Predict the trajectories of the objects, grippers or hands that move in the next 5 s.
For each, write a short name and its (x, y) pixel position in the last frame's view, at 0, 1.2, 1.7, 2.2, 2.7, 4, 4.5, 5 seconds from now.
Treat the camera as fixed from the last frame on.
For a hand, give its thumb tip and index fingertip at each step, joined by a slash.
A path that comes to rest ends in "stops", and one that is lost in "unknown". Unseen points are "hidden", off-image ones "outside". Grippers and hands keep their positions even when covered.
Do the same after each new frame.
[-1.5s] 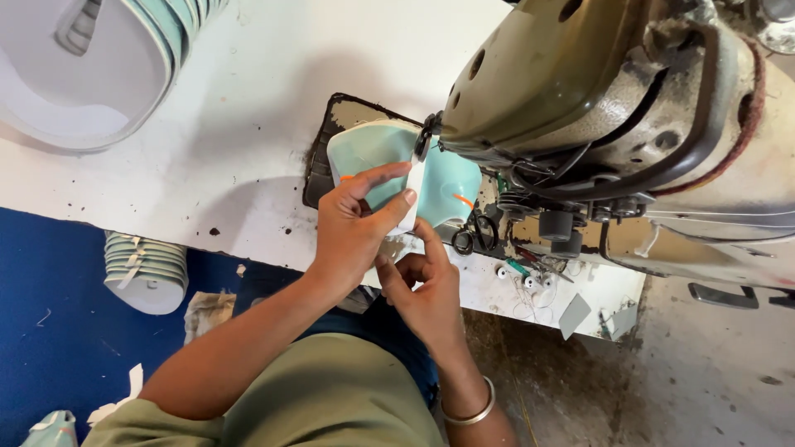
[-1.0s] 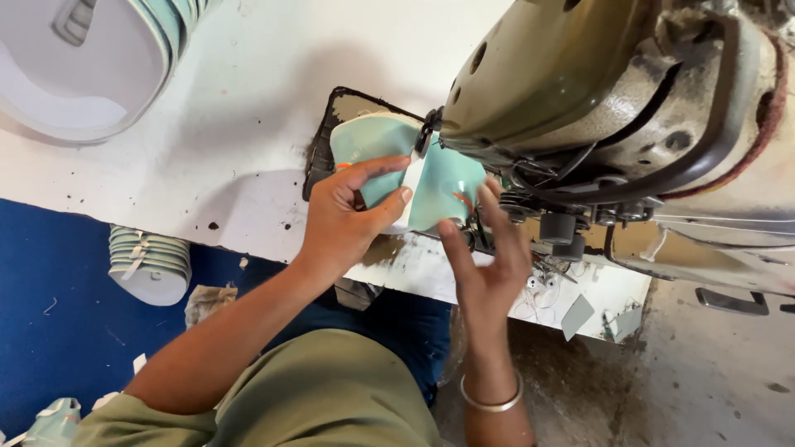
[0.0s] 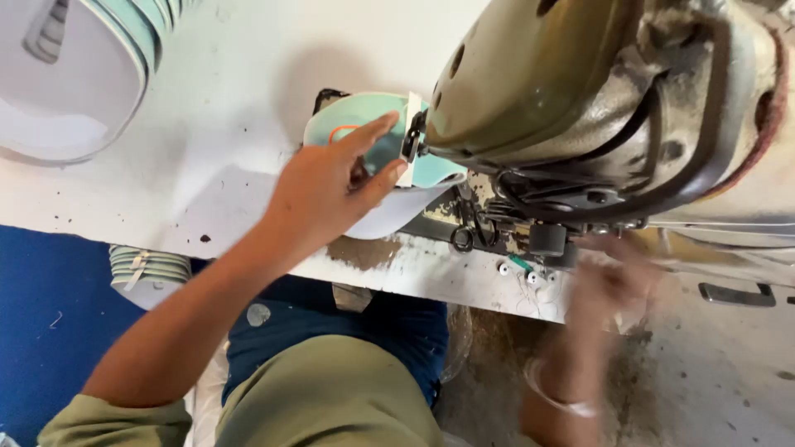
mint green shoe upper with white strap: (388, 159) (402, 160) (402, 146) (404, 160) (395, 169) (381, 98) stops
mint green shoe upper with white strap: (60, 72) (60, 72) (60, 72) (60, 72) (60, 72) (60, 72) outside (273, 230)
left hand: (396, 163)/(389, 118) (402, 143)/(392, 134) (405, 138)/(393, 132) (376, 154)/(387, 149) (370, 207)/(388, 179) (217, 74)/(180, 45) (42, 83)/(13, 58) (277, 313)/(286, 285)
right hand: (550, 231)/(596, 218) (404, 217)/(451, 157) (418, 205)/(450, 150) (448, 220)/(448, 207) (413, 224)/(450, 191) (453, 218)/(473, 204) (368, 268)/(379, 254) (311, 313)/(294, 304)

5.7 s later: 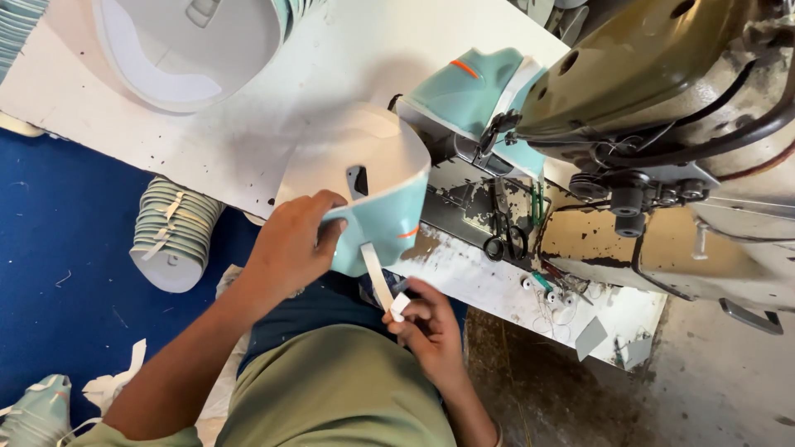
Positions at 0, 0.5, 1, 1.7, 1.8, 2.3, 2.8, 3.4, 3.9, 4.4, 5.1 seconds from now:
mint green shoe upper with white strap: (478, 102) (478, 102) (478, 102) (478, 102) (478, 102) (478, 102) (478, 102) (478, 102) (478, 102) (478, 102) (507, 72)
mint green shoe upper with white strap: (360, 189) (357, 188) (360, 208) (357, 213) (355, 210) (358, 215) (365, 279) (436, 311) (478, 189) (471, 174) (485, 170)
left hand: (345, 228)/(343, 213) (344, 229)/(344, 214) (358, 257)/(361, 243) (361, 254)/(357, 245) (356, 246)/(351, 238) (360, 241)/(355, 235) (372, 304)/(372, 289) (450, 289)/(452, 273) (492, 160)/(492, 136) (490, 150)/(490, 120) (515, 79)/(509, 33)
right hand: (398, 325)/(406, 289) (411, 312)/(406, 312) (379, 267)/(389, 262) (377, 273)/(405, 273) (376, 286)/(400, 285) (374, 302)/(399, 287) (386, 304)/(419, 267) (459, 296)/(476, 289) (502, 171)/(520, 155) (503, 171)/(506, 152) (516, 243)/(515, 249)

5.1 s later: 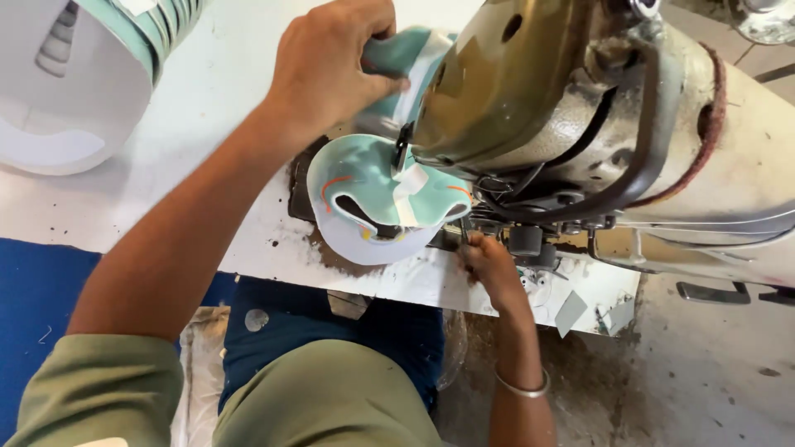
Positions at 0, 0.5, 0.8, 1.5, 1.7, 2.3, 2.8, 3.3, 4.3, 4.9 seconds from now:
mint green shoe upper with white strap: (385, 196) (385, 196) (385, 196) (385, 196) (385, 196) (382, 207) (382, 202) (380, 205) (367, 198) (365, 172)
black-handled scissors: (466, 231) (564, 245) (567, 256) (440, 244) stops
left hand: (401, 93)/(378, 45) (428, 70)/(401, 59) (429, 73)/(411, 67) (353, 263)/(349, 255) (415, 257)/(426, 232) (370, 226)/(364, 175) (369, 226)/(380, 180) (367, 220)/(378, 182) (375, 217)/(374, 177) (385, 181)/(385, 137)
right hand: (465, 247)/(466, 251) (541, 263)/(545, 250) (559, 255)/(573, 258) (462, 242)/(479, 237) (441, 246)/(453, 232) (419, 259)/(425, 248) (384, 274)/(389, 239) (366, 280)/(384, 243) (412, 237)/(424, 207) (431, 198)/(435, 185)

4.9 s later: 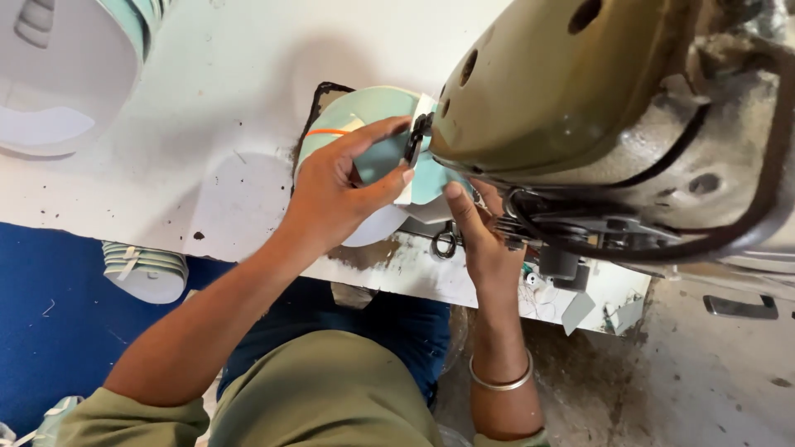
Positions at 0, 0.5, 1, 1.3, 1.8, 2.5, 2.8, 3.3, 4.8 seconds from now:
mint green shoe upper with white strap: (383, 161) (385, 153) (393, 178) (407, 173) (404, 165) (405, 157) (410, 168) (403, 177) (413, 87)
black-handled scissors: (447, 236) (447, 236) (447, 236) (447, 236) (447, 236) (447, 236) (447, 236) hidden (473, 219)
left hand: (407, 175)/(407, 125) (406, 176)/(403, 125) (438, 120)/(428, 101) (404, 156)/(388, 150) (404, 149)/(390, 145) (402, 144)/(388, 140) (363, 157)/(374, 153) (368, 215)/(390, 190) (138, 18)/(84, 6)
right hand: (454, 192)/(457, 176) (704, 316)/(642, 272) outside (445, 254)/(501, 202) (420, 212)/(451, 160) (432, 210)/(453, 164) (432, 238)/(424, 220) (404, 252)/(459, 223) (461, 218)/(488, 206)

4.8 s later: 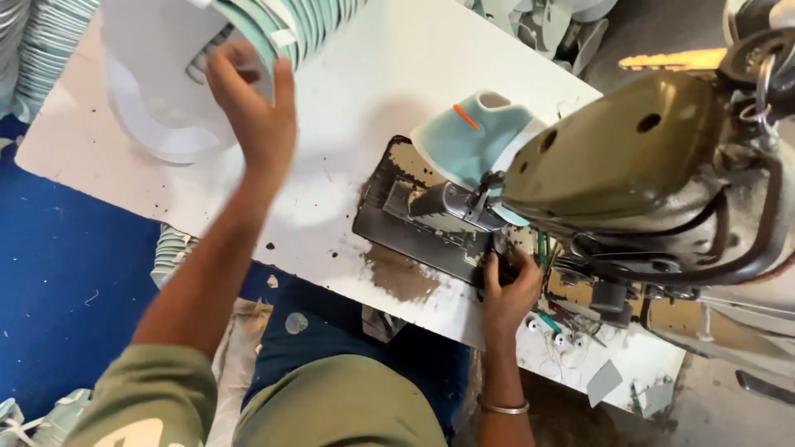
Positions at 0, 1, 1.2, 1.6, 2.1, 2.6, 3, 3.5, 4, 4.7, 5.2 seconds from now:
mint green shoe upper with white strap: (184, 72) (124, 104) (113, 114) (78, 82) (334, 253) (344, 236) (352, 257) (348, 261) (352, 268) (353, 324) (385, 392)
mint green shoe upper with white strap: hidden (221, 56) (209, 56) (233, 27) (172, 76) stops
black-handled scissors: (502, 261) (509, 283) stops
left hand: (279, 64)/(248, 52) (205, 139)/(163, 91) (180, 125)/(131, 96) (195, 27)/outside (335, 340)/(353, 301) (337, 291)/(338, 281) (350, 315)/(357, 304) (351, 307)/(349, 298) (345, 306)/(348, 300) (354, 363)/(355, 349) (393, 407)/(394, 398)
right hand: (491, 259)/(516, 252) (496, 298)/(515, 302) (437, 293)/(450, 288) (420, 324)/(428, 319) (386, 337)/(399, 310) (391, 341)/(387, 335) (376, 322)/(370, 321) (370, 329)/(367, 324) (370, 353)/(374, 340) (382, 406)/(396, 380) (397, 404)/(442, 390)

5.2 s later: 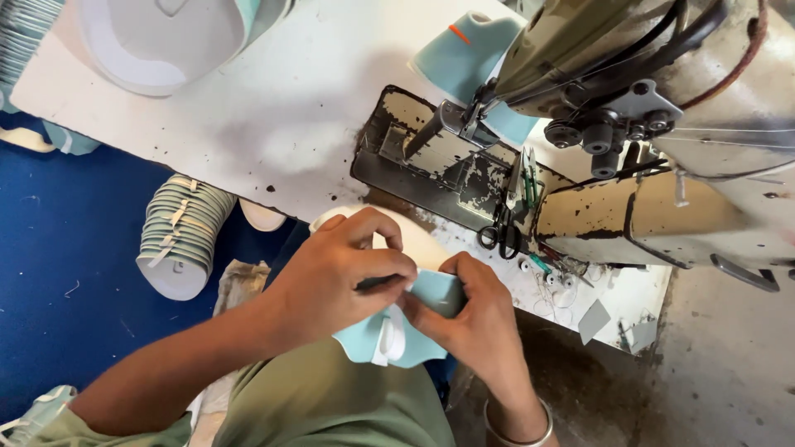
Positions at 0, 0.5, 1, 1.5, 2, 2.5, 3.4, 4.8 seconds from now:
mint green shoe upper with white strap: (472, 65) (472, 65) (472, 65) (472, 65) (487, 66) (501, 47) hidden hidden
mint green shoe upper with white strap: (391, 298) (454, 193) (454, 169) (462, 151) (464, 145) (464, 145) (454, 142) (459, 149)
black-handled scissors: (503, 222) (503, 220) (502, 218) (502, 216) (516, 232) (594, 225) (536, 187) (536, 187)
left hand: (403, 290)/(404, 279) (477, 159)/(471, 138) (472, 130)/(468, 107) (461, 130)/(469, 95) (494, 58)/(494, 36) (510, 54)/(520, 34) (453, 148)/(451, 131) (457, 163)/(455, 144)
right hand: (404, 305)/(445, 290) (485, 177)/(505, 162) (483, 140)/(491, 129) (521, 173)/(526, 174) (513, 241)/(515, 248) (591, 244)/(589, 225) (479, 196)/(488, 174) (424, 218)/(447, 189)

